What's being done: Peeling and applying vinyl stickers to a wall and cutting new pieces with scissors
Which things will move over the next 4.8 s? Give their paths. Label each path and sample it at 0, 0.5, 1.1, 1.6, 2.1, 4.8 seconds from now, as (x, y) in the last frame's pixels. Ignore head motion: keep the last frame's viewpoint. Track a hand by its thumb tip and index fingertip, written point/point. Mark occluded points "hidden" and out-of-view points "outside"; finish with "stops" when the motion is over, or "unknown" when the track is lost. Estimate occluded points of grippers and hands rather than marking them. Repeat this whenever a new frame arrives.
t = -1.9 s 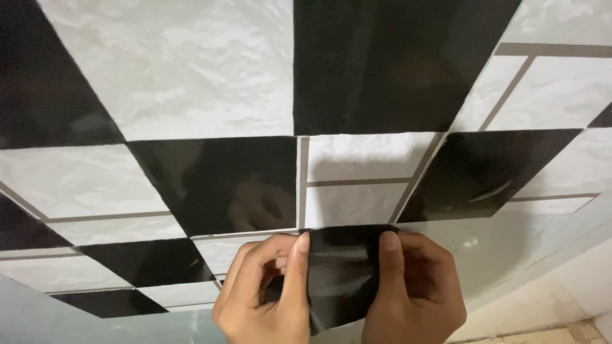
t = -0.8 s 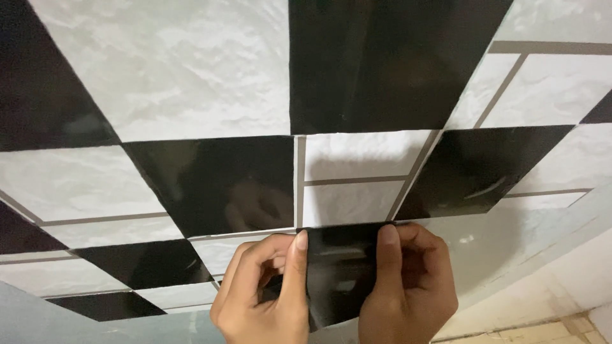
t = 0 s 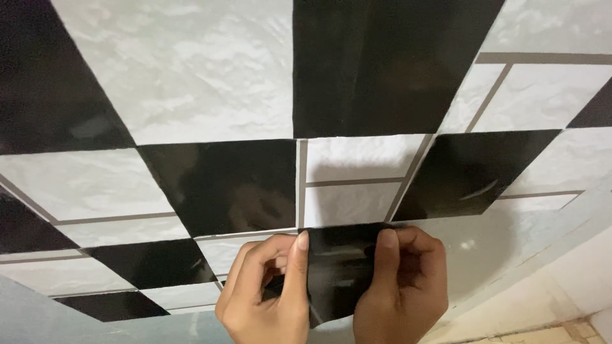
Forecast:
black square vinyl sticker: (340, 270) (340, 269) (337, 277) (327, 279) (327, 289) (351, 276)
left hand: (298, 236)/(299, 243) (298, 233)/(299, 243) (297, 242)/(292, 252) (294, 253)/(288, 256) (282, 263)/(286, 263) outside
right hand: (392, 235)/(391, 241) (390, 232)/(390, 237) (373, 235)/(411, 238) (318, 241)/(376, 222) (311, 235)/(372, 211) unknown

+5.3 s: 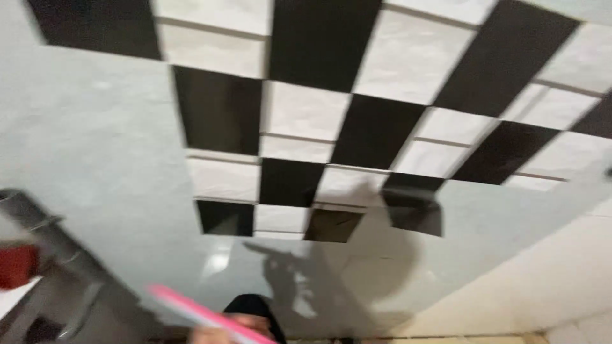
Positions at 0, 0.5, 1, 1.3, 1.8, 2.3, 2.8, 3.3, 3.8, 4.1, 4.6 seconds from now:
pink and white squeegee: hidden (561, 318) (456, 208) (457, 197) (453, 202) (453, 203) (462, 199) (457, 212) (457, 203) (445, 211) (442, 215)

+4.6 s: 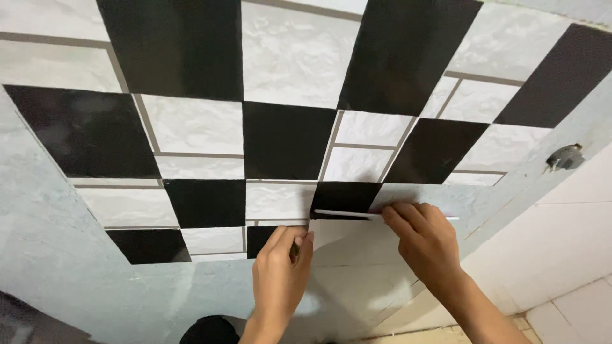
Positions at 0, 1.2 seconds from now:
right hand: (422, 222)/(389, 214) (412, 225)/(375, 216)

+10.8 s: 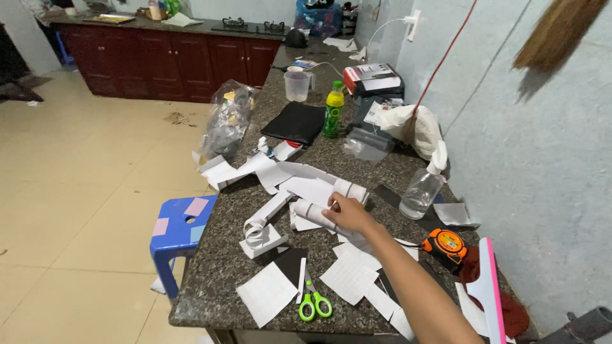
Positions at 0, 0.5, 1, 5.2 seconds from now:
curled white brick-pattern vinyl sheet: (316, 196) (327, 209) (339, 241) (332, 262)
white square of backing paper: (348, 278) (348, 278) hidden (279, 276)
right hand: (323, 213)/(330, 209) (341, 251)/(341, 235) (364, 302)/(350, 290) unknown

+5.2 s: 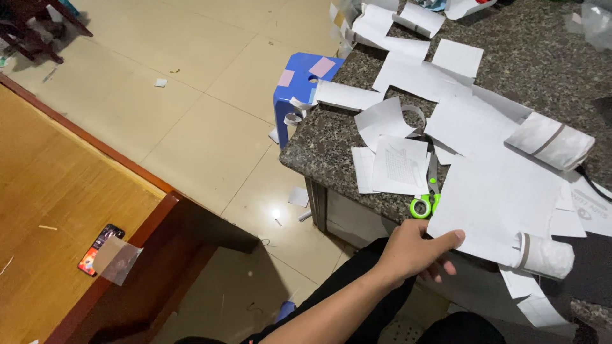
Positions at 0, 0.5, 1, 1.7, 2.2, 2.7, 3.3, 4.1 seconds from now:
green-handled scissors: (429, 191) (429, 191) (429, 191) (427, 181) (425, 179) (439, 186) (476, 241) (543, 244)
curled white brick-pattern vinyl sheet: (492, 177) (493, 179) (496, 181) (498, 171) (508, 183) (469, 205) (474, 182) (496, 178)
left hand: (463, 234)/(454, 248) (465, 235)/(449, 250) (462, 239)/(452, 255) (445, 240)/(432, 248) (431, 238)/(420, 247) (439, 242)/(440, 246) (441, 242)/(439, 248) (453, 242)/(467, 211)

